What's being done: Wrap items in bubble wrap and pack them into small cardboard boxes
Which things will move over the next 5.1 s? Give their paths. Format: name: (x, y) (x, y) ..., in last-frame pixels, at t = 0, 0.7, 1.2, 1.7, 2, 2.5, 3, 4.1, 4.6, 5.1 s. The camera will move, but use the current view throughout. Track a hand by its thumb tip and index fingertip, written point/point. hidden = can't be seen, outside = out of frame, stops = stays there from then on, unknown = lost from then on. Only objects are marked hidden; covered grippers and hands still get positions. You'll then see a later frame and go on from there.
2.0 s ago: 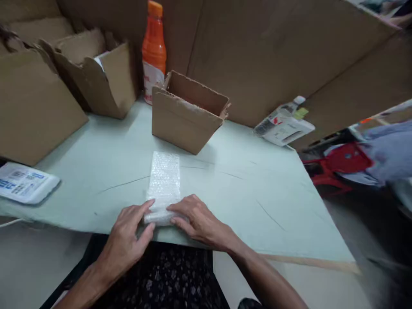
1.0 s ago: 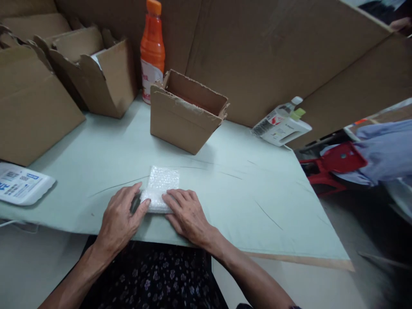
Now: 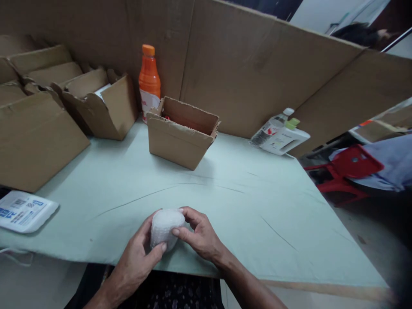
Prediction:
small cardboard box with red snack packets: (182, 135) (182, 135) (170, 157) (169, 174) (167, 173) (167, 170) (164, 167) (54, 142) (61, 142) (61, 142)
bubble wrap sheet: (166, 228) (177, 215) (202, 247) (218, 153) (169, 186) (73, 127) stops
left hand: (164, 240)/(162, 213) (171, 135)/(178, 116) (162, 177)/(171, 177) (136, 201)/(148, 197) (134, 201)/(147, 197) (131, 191)/(136, 176) (142, 188)/(132, 173) (88, 184)/(53, 174) (97, 191)/(74, 184) (101, 193)/(72, 188)
right hand: (171, 228)/(173, 224) (185, 213)/(187, 192) (215, 260)/(197, 233) (223, 157)/(228, 133) (179, 185)/(171, 185) (181, 175)/(175, 173) (195, 189)/(195, 179) unknown

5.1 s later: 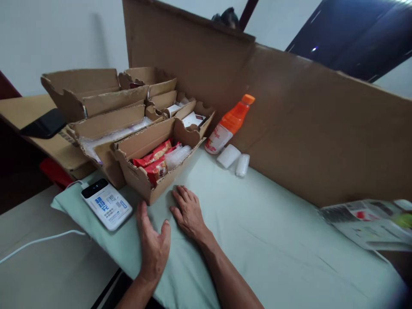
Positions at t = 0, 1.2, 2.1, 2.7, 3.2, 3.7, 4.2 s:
bubble wrap sheet: (177, 157) (177, 157) (233, 171) (261, 178) stops
left hand: (165, 218)/(144, 202) (162, 218)/(143, 202) (169, 231)/(150, 210) (195, 195)/(201, 188) (196, 196)/(203, 189) stops
right hand: (171, 207)/(171, 192) (185, 236)/(174, 228) unknown

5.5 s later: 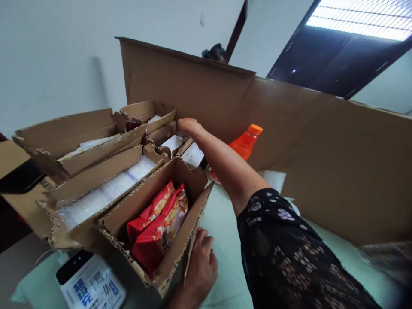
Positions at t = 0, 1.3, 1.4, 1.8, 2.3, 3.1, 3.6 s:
long bubble wrap sheet: (106, 192) (106, 192) (106, 192) (109, 190) (149, 127) (214, 187) (236, 207)
small bubble wrap piece: (95, 143) (95, 143) (95, 143) (95, 143) (95, 143) (106, 112) (116, 84)
left hand: (206, 252)/(215, 242) (205, 252)/(214, 247) (206, 251)/(213, 247) (206, 252)/(212, 250) (207, 252)/(213, 248) (205, 250)/(213, 238) (205, 250)/(214, 248)
right hand: (179, 135)/(178, 130) (250, 195)/(248, 191) (252, 190)/(249, 188) (148, 160)/(152, 159) (176, 127)/(176, 133) unknown

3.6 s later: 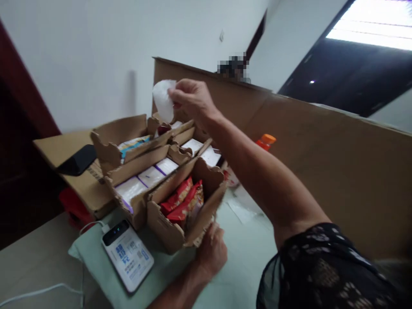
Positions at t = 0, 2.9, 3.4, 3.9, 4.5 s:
small cardboard box with red snack packets: (185, 204) (185, 204) (185, 204) (174, 209) (209, 251)
small bubble wrap piece: (164, 100) (277, 203) stops
left hand: (217, 242)/(224, 241) (215, 242)/(223, 239) (221, 268)/(231, 261) (176, 269)/(149, 240) (194, 302)/(166, 274)
right hand: (163, 89)/(168, 100) (297, 215)/(291, 211) (301, 223)/(291, 216) (206, 203)/(206, 188) (249, 262)/(249, 252)

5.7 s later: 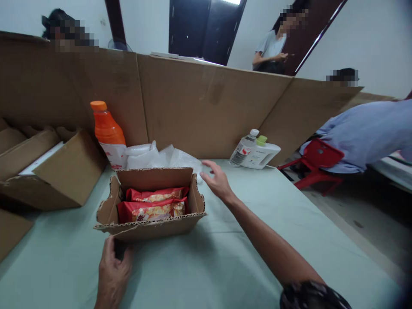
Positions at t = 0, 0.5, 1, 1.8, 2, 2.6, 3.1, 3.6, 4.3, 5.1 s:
small cardboard box with red snack packets: hidden hidden (147, 207) (151, 198) stops
bubble wrap sheet: (187, 161) (214, 171) (237, 254) (253, 254) (253, 254) (233, 276) outside outside outside outside
right hand: (200, 173)/(199, 165) (223, 164)/(226, 168) (253, 253)/(247, 238) (181, 216)/(180, 195) (192, 211)/(190, 193) (231, 301)/(221, 295) outside outside outside outside

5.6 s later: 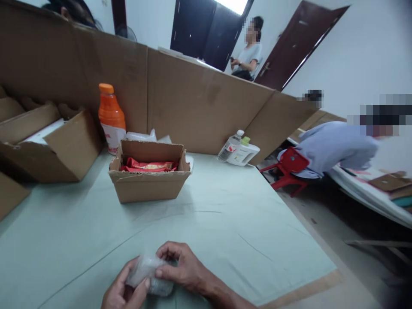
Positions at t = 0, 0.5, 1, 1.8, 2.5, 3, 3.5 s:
small cardboard box with red snack packets: (151, 173) (151, 173) (156, 170) (144, 209) (145, 205) (147, 206) (146, 195)
bubble wrap sheet: (151, 275) (162, 253) (181, 246) (161, 199) (151, 220) (163, 218) (163, 218)
left hand: (147, 270)/(145, 257) (141, 253)/(141, 244) (139, 179)/(144, 176) (111, 257)/(124, 249) (112, 250)/(125, 240) (100, 239)/(84, 223) (117, 228)/(107, 216)
right hand: (155, 277)/(155, 256) (165, 252)/(168, 252) (182, 240)/(183, 246) (176, 202)/(168, 200) (165, 212)/(166, 219) (201, 217)/(197, 205) (178, 215)/(176, 208)

